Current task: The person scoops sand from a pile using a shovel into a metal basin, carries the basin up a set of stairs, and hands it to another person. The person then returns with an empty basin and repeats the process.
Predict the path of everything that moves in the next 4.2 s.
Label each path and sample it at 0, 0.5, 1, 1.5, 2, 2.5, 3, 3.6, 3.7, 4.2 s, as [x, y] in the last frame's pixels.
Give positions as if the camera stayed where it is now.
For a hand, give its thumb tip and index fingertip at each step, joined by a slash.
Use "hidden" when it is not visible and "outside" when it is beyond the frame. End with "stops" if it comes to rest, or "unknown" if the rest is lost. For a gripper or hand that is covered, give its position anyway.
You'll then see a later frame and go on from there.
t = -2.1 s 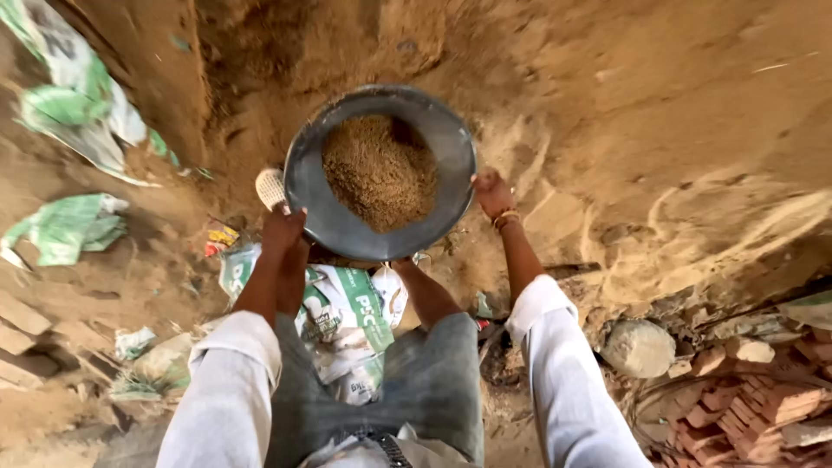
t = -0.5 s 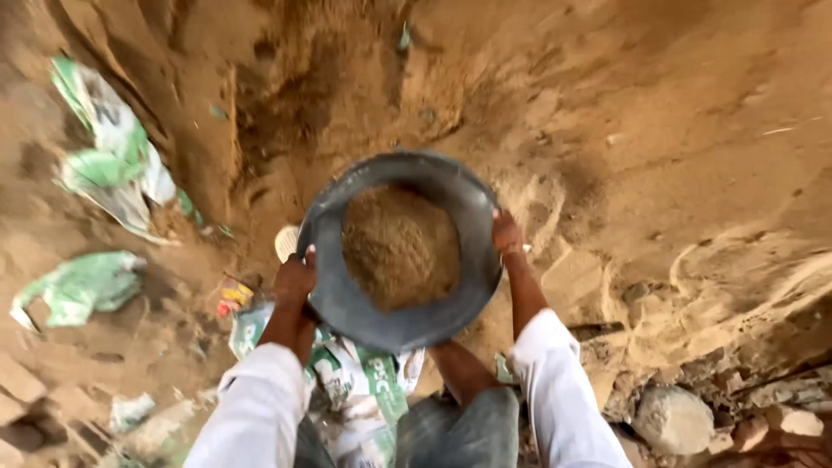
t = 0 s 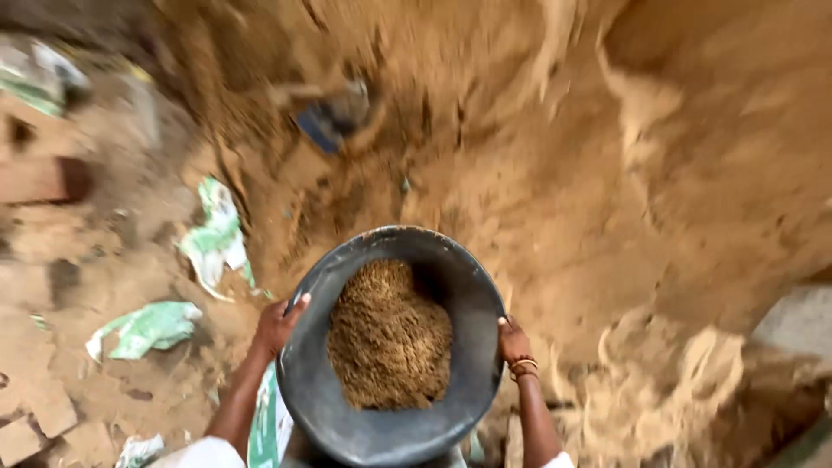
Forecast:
dark metal basin of sand: [391, 344] [342, 323] [294, 277] [285, 236] [272, 224] [261, 229] [107, 299] outside outside outside
left hand: [306, 299]/[298, 310] [202, 303]/[188, 280] [165, 252]/[139, 245] [159, 201]/[139, 200] [149, 199]/[129, 203] [110, 273]/[92, 293] outside outside outside outside
right hand: [502, 314]/[502, 312] [491, 271]/[497, 273] [439, 223]/[443, 221] [430, 188]/[436, 192] [332, 91]/[363, 104] [242, 76]/[273, 71] outside/[6, 102] outside outside outside

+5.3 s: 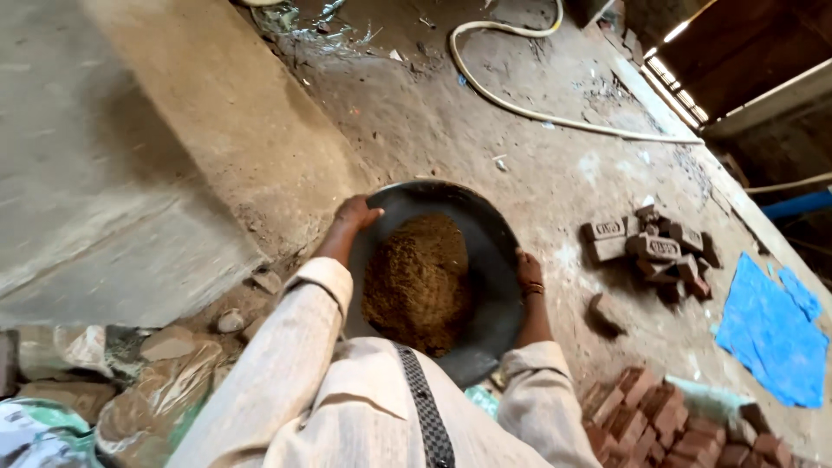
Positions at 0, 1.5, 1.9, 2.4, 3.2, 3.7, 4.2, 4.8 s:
dark metal basin of sand: [432, 283] [332, 52] outside outside outside outside outside outside
left hand: [381, 213]/[366, 203] [258, 15]/[236, 21] outside outside outside outside outside outside
right hand: [518, 246]/[519, 252] outside outside outside outside outside outside outside

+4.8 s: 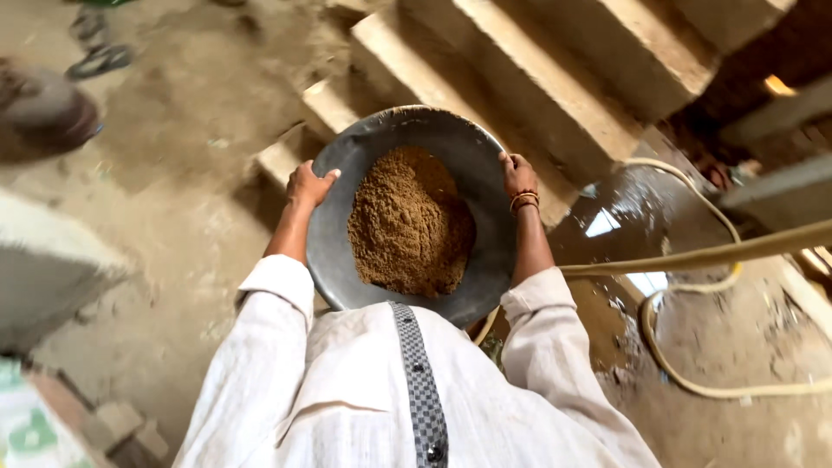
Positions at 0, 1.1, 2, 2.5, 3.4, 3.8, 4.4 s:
dark metal basin of sand: [411, 217] [488, 138] [541, 4] outside outside outside outside
left hand: [341, 175]/[313, 162] [468, 59]/[451, 55] outside outside outside outside outside
right hand: [503, 155]/[508, 160] [577, 115]/[577, 136] outside outside outside outside outside

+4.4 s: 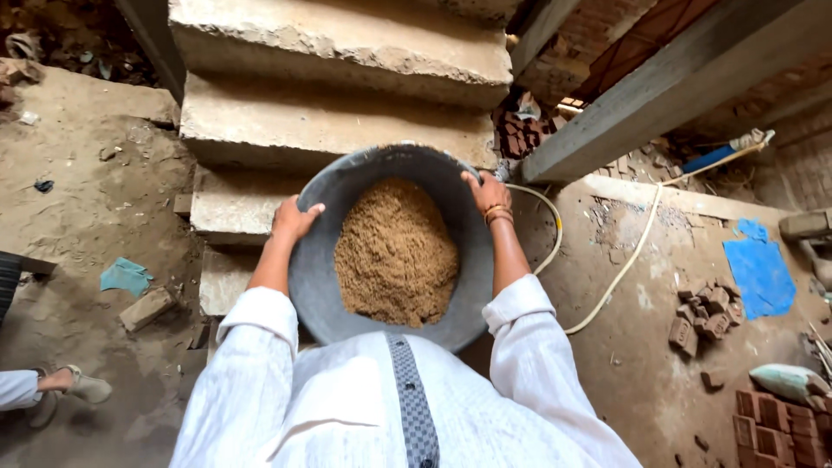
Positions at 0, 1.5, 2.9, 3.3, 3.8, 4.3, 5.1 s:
dark metal basin of sand: [391, 250] [441, 51] outside outside outside outside outside
left hand: [323, 207]/[304, 201] [360, 37]/[340, 34] outside outside outside outside outside
right hand: [463, 173]/[476, 178] [496, 41]/[509, 55] outside outside outside outside outside

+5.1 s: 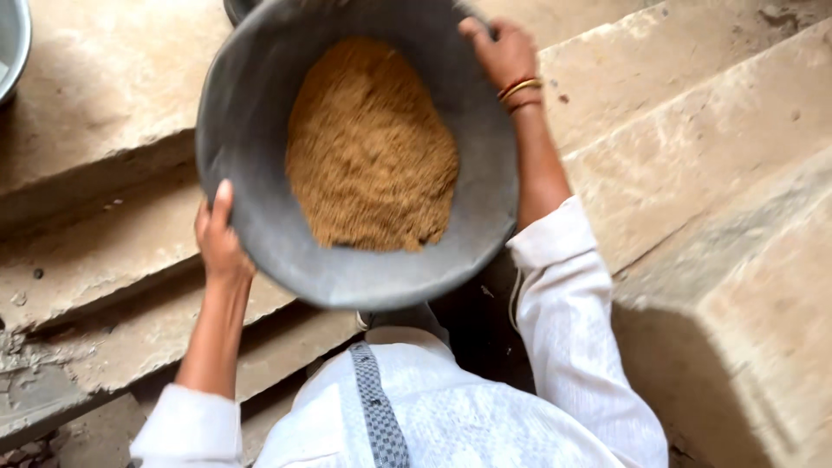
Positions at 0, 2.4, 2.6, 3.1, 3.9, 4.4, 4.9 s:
dark metal basin of sand: [358, 146] outside outside hidden hidden hidden hidden
empty light grey metal basin: [8, 45] outside outside [89, 296] [127, 454] outside outside
left hand: [230, 188]/[233, 178] outside/[16, 220] [39, 334]/[76, 321] [131, 413]/[151, 395] outside outside outside
right hand: [462, 29]/[487, 43] [350, 245]/[358, 246] [199, 178]/[205, 177] outside outside outside outside

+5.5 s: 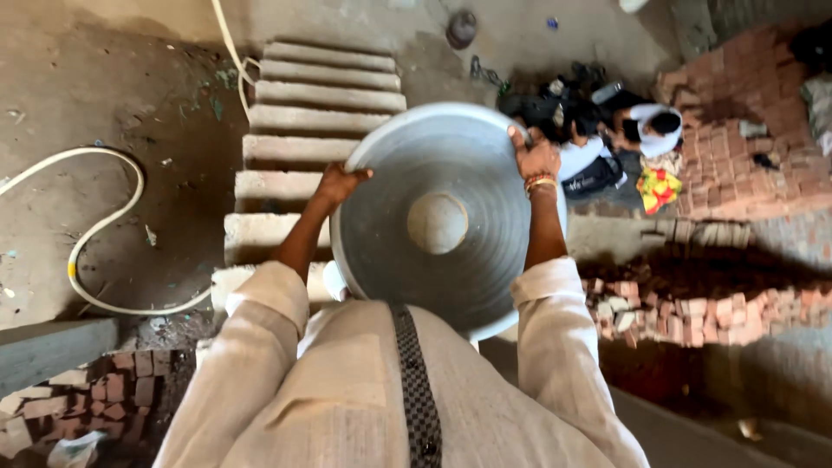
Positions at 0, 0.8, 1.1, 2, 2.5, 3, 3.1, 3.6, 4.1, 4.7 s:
empty light grey metal basin: [447, 222] [383, 139] [388, 114] [384, 86] [359, 48] [353, 33] [353, 30] [359, 18] outside outside
left hand: [371, 173]/[358, 172] [311, 106]/[305, 109] [335, 56]/[317, 49] [334, 28]/[317, 27] outside/[285, 3] outside outside outside outside outside
right hand: [509, 128]/[526, 134] [413, 41]/[431, 39] [421, 31]/[440, 31] outside/[428, 0] outside outside outside outside outside outside

